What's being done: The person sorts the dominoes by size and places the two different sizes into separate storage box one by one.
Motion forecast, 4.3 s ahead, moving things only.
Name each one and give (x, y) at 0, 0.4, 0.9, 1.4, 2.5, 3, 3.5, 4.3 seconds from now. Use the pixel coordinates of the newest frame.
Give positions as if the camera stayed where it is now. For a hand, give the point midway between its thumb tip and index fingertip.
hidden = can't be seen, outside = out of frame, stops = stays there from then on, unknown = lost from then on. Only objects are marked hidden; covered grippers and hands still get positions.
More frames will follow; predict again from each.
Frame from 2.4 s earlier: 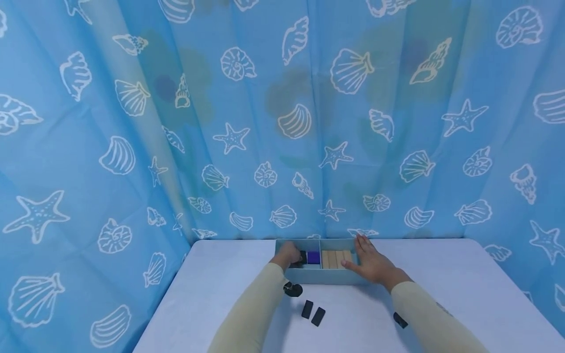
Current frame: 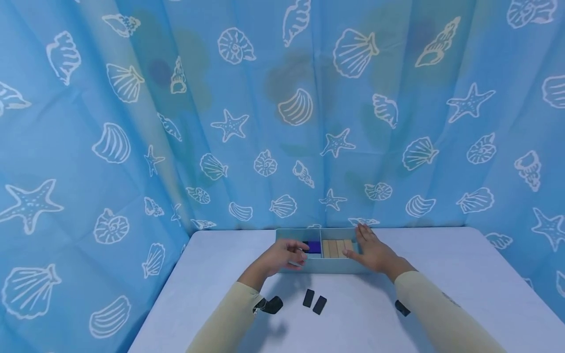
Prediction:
black domino: (308, 298) (308, 298) (308, 298) (309, 297) (309, 297) (311, 296) (310, 295) (308, 286)
left hand: (311, 250) (315, 268) (313, 282) (314, 290) (314, 292) (317, 292) (316, 290) (312, 280)

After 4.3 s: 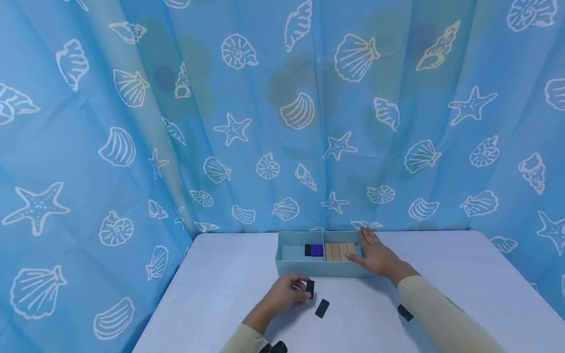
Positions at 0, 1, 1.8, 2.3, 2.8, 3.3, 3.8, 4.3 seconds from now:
black domino: (310, 289) (295, 260) (297, 240) (301, 241) (305, 247) (301, 248) (300, 251) hidden
left hand: (314, 283) (300, 256) (300, 237) (302, 237) (305, 233) (301, 238) (302, 243) unknown

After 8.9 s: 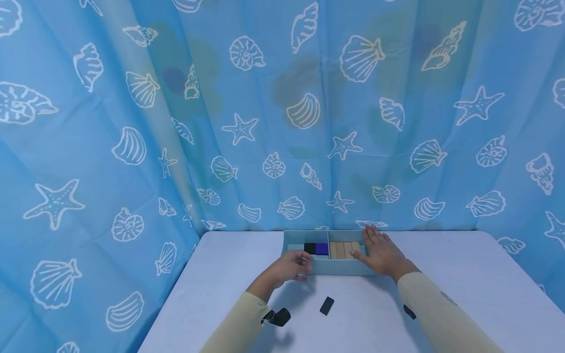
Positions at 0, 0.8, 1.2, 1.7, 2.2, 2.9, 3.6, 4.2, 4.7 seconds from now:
black domino: (327, 306) (327, 306) (327, 305) (327, 306) (328, 305) (324, 291) (300, 253) (299, 240) (300, 244)
left hand: (315, 262) (326, 290) (329, 296) (328, 298) (330, 299) (326, 284) (303, 246) (301, 235) (301, 240)

